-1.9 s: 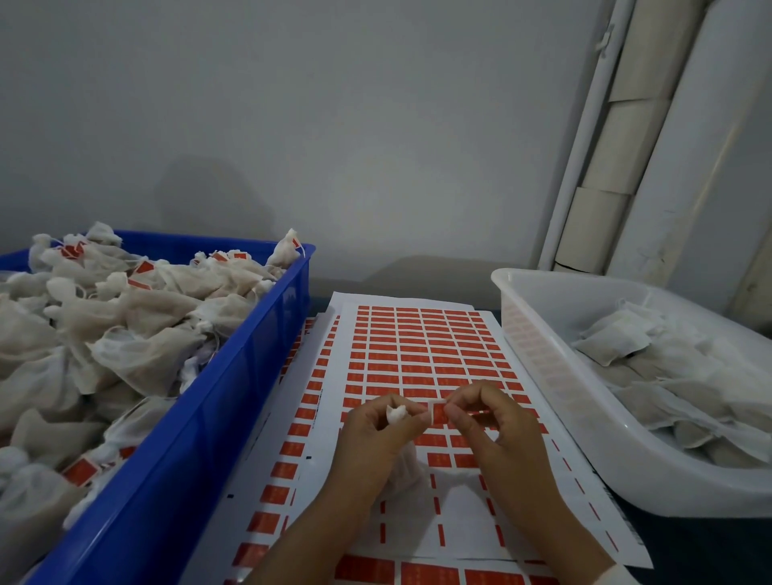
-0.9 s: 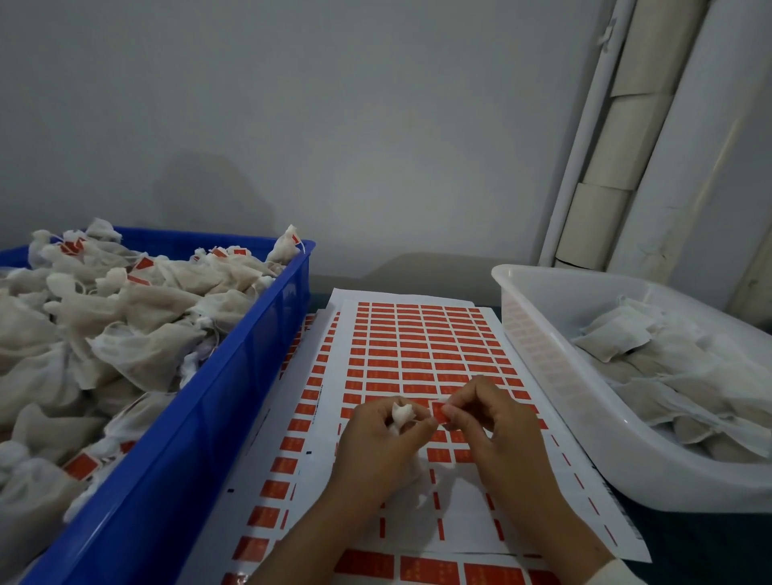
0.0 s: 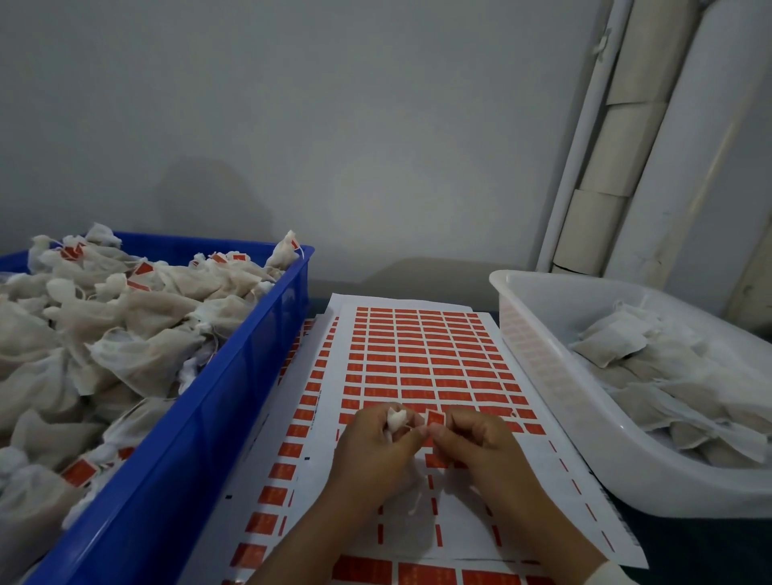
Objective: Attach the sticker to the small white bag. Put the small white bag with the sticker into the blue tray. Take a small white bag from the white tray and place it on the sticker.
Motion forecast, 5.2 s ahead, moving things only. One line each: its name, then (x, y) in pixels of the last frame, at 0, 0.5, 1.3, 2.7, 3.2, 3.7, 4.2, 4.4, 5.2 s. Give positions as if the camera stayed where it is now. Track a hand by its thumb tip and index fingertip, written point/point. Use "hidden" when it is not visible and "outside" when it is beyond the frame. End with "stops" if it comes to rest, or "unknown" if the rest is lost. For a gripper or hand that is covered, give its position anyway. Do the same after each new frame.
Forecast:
small white drawstring bag: (404, 452) (403, 450) (388, 456) hidden (191, 347) stops
red sticker: (435, 420) (429, 420) (414, 431) hidden hidden hidden hidden hidden hidden
left hand: (425, 413)/(424, 417) (426, 415)/(423, 421) (393, 436)/(388, 432) (293, 259)/(270, 237) (408, 401)/(404, 408) (427, 414)/(418, 418) (425, 408)/(415, 413) (427, 407)/(414, 413) (425, 401)/(413, 407)
right hand: (431, 420)/(427, 442) (433, 412)/(420, 424) (428, 422)/(424, 439) (426, 419)/(423, 434) (431, 415)/(424, 424) (540, 283)/(529, 282) (635, 340)/(632, 342) (630, 339)/(627, 341) (625, 298)/(637, 281)

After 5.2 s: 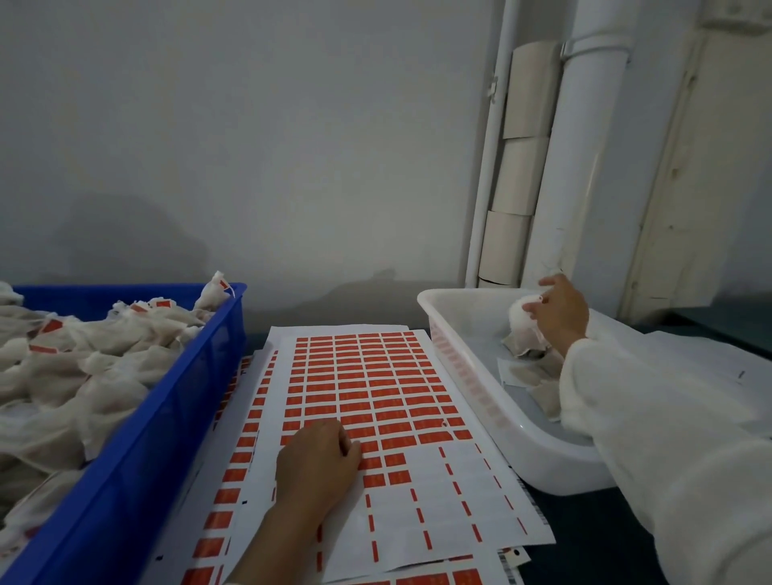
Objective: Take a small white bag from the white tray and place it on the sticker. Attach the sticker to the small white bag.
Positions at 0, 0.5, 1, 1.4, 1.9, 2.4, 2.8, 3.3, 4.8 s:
small white drawstring bag: (526, 321) (383, 358) (348, 427) (346, 447) (344, 452) (336, 441) (337, 444) (343, 445) (356, 462)
left hand: (361, 425)/(351, 433) (350, 385)/(348, 380) (371, 408)/(343, 391) (357, 410)/(337, 405) (361, 413)/(352, 413) (354, 407)/(349, 406) (340, 400)/(342, 409) (352, 411)/(352, 412) (358, 416)/(364, 425)
right hand: (528, 307)/(536, 291) (396, 327)/(399, 322) (372, 402)/(373, 402) (383, 397)/(377, 392) (370, 412)/(366, 421) (359, 421)/(367, 423) (372, 416)/(381, 422) (379, 420)/(385, 422) (374, 414)/(370, 421)

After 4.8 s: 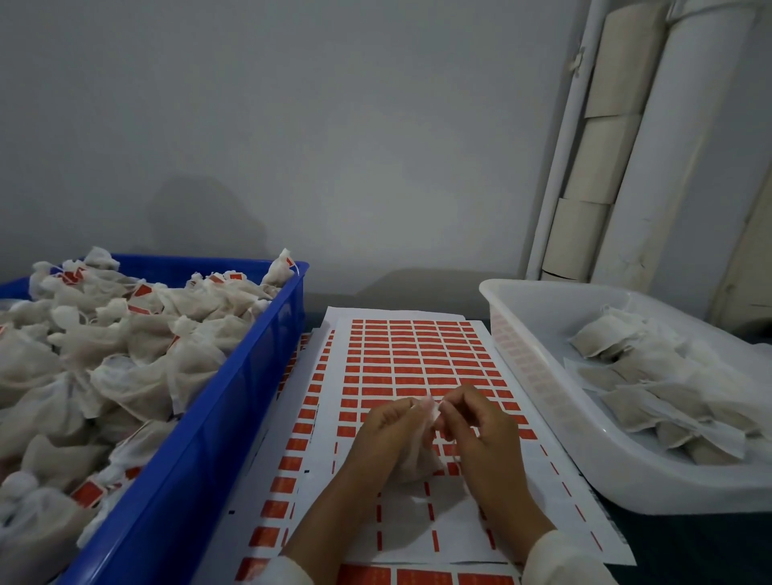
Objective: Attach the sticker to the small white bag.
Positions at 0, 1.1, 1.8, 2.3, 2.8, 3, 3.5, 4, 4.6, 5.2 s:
left hand: (421, 401)/(426, 411) (412, 398)/(415, 384) (422, 404)/(412, 401) (437, 408)/(424, 398) (436, 405)/(419, 395) (435, 409)/(420, 397) (419, 401)/(406, 393) (409, 405)/(401, 406) (422, 404)/(425, 404) (448, 428)/(440, 408)
right hand: (438, 400)/(433, 407) (427, 409)/(429, 406) (422, 411)/(424, 406) (429, 409)/(428, 400) (438, 400)/(434, 376) (424, 411)/(419, 398) (418, 410)/(418, 410) (428, 413)/(417, 413) (433, 401)/(435, 401) (432, 404)/(436, 390)

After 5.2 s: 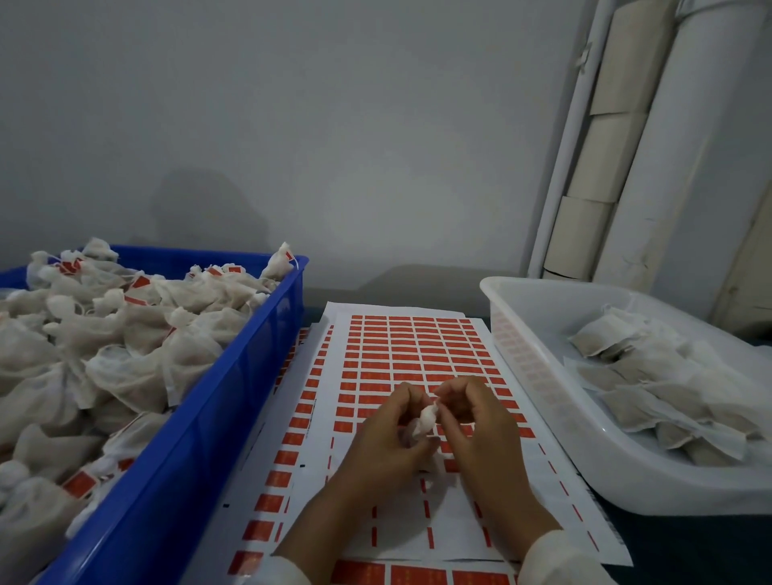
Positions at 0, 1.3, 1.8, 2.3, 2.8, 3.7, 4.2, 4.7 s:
small white drawstring bag: (425, 439) (402, 427) (406, 427) (406, 442) (413, 425) (407, 423) (410, 423) (395, 407)
left hand: (445, 425)/(438, 404) (412, 397)/(419, 412) (398, 387)/(406, 390) (413, 397)/(420, 404) (419, 400)/(424, 405) (420, 397)/(419, 416) (422, 398)/(422, 413) (406, 389)/(406, 409)
right hand: (430, 400)/(434, 387) (439, 403)/(448, 396) (412, 421)/(407, 402) (420, 420)/(409, 410) (417, 415)/(419, 405) (420, 409)/(430, 409) (416, 414)/(427, 416) (420, 405)/(426, 415)

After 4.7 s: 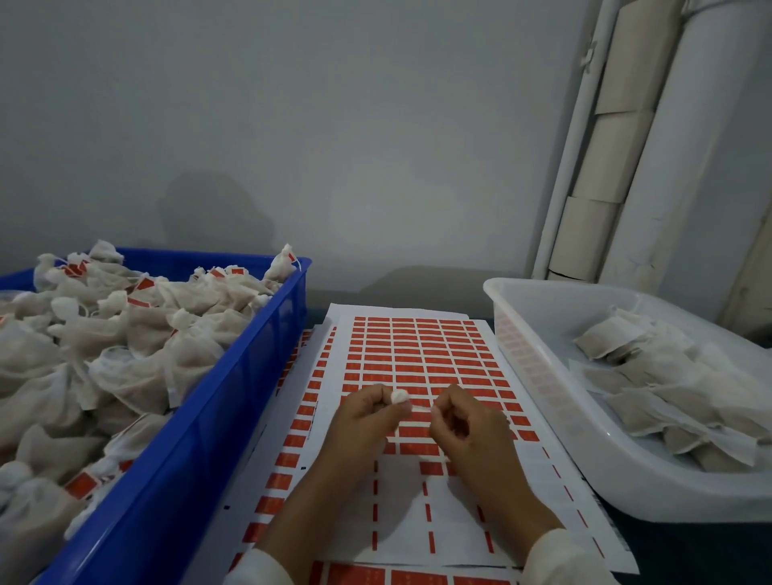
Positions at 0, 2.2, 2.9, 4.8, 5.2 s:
small white drawstring bag: (397, 410) hidden (308, 437) (323, 438) (323, 436)

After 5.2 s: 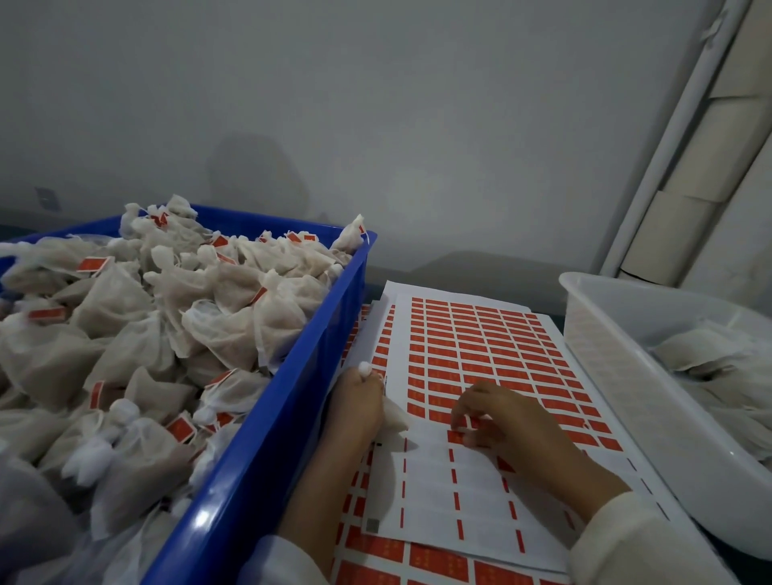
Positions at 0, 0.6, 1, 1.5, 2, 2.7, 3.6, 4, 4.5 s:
small white drawstring bag: (390, 414) (379, 387) (395, 414) (403, 411) (413, 371) (389, 371) (404, 430) (402, 433) (409, 433)
sheet of red stickers: (497, 391) (501, 392) (506, 386) (505, 386) (514, 394) (518, 391) (510, 380) stops
left hand: (367, 372)/(372, 378) (414, 395)/(380, 378) (407, 381)/(389, 372) (411, 377)/(399, 370) (449, 405)/(429, 364) (444, 391)/(401, 360) (447, 420)/(437, 391) (447, 418)/(438, 392) (454, 416)/(444, 388)
right hand: (454, 434)/(441, 422) (460, 423)/(455, 416) (441, 446)/(453, 380) (434, 434)/(466, 398) (444, 431)/(457, 419) (455, 418)/(481, 386) (444, 426)/(466, 403) (439, 435)/(459, 412) (443, 442)/(453, 425)

